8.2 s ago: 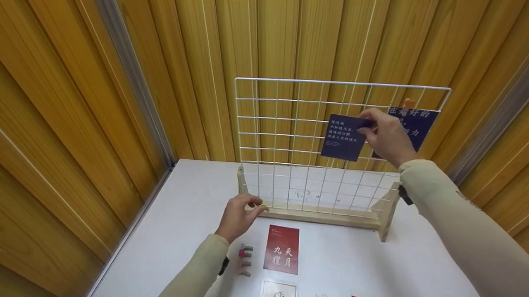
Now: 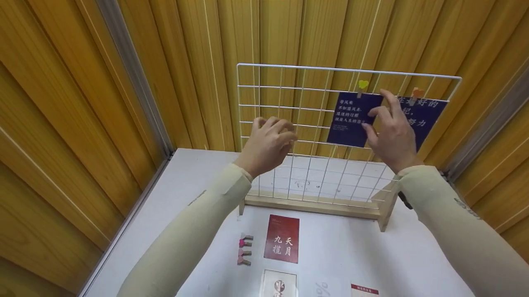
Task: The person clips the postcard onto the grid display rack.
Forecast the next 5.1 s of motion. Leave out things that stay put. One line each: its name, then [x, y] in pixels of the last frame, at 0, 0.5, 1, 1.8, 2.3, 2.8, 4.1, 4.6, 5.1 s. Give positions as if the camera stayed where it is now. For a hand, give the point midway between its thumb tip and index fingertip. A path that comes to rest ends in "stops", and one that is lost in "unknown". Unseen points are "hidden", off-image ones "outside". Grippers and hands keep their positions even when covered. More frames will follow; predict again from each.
left hand: [299, 145] [270, 181] [265, 193] [252, 219] [248, 225] [246, 227] [246, 230] [248, 233] [250, 239]
right hand: [371, 121] [372, 132] [354, 155] [315, 202] [298, 224] [292, 233] stops

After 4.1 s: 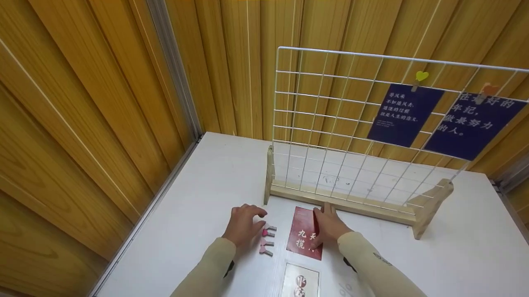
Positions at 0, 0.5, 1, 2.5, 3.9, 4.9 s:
red postcard with white characters: [306, 233] [305, 232] [305, 233] [306, 232] [311, 221] [320, 199]
white heart clip: [270, 228] [270, 228] [271, 228] [265, 216] [266, 217] [264, 213]
right hand: [316, 230] [315, 229] [315, 226] [314, 224] [327, 207] [330, 189]

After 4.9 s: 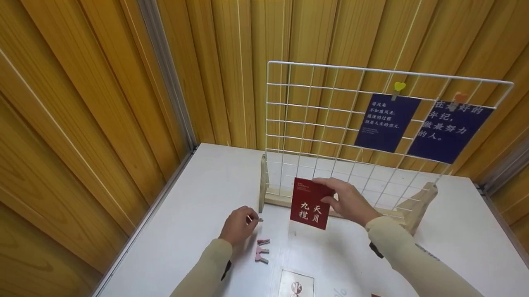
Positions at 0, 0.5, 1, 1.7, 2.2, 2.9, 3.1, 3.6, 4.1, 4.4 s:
red postcard with white characters: [312, 203] [319, 178] [325, 159] [328, 129] [330, 117] stops
white heart clip: [259, 219] [253, 212] [261, 188] [281, 163] [300, 135] [323, 91] [328, 86] stops
left hand: [262, 223] [263, 215] [270, 193] [287, 165] [306, 138] [330, 93] [334, 85] [338, 78] [339, 77] [344, 75]
right hand: [322, 194] [332, 168] [338, 150] [342, 120] [345, 106] [352, 100] stops

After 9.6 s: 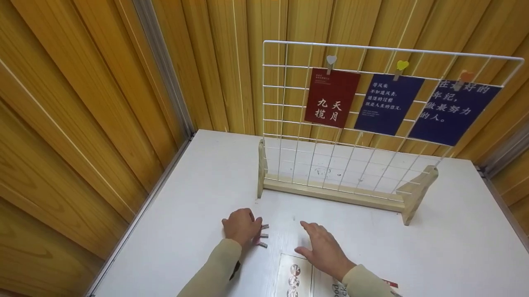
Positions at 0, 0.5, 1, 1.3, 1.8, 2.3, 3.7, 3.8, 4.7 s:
cream postcard with red emblem: [294, 279] [294, 279] [294, 279] [293, 273] [292, 265] [294, 256] [290, 242] [290, 241] [290, 223]
hot pink heart clip: [264, 226] [264, 226] [264, 226] [264, 226] [264, 226] [265, 228] [260, 221] [259, 220] [259, 197]
left hand: [261, 224] [263, 228] [262, 229] [263, 229] [264, 229] [263, 226] [265, 216] [266, 215] [268, 200]
right hand: [302, 238] [297, 266] [300, 271] [302, 267] [301, 257] [304, 242] [306, 224] [307, 223] [308, 212]

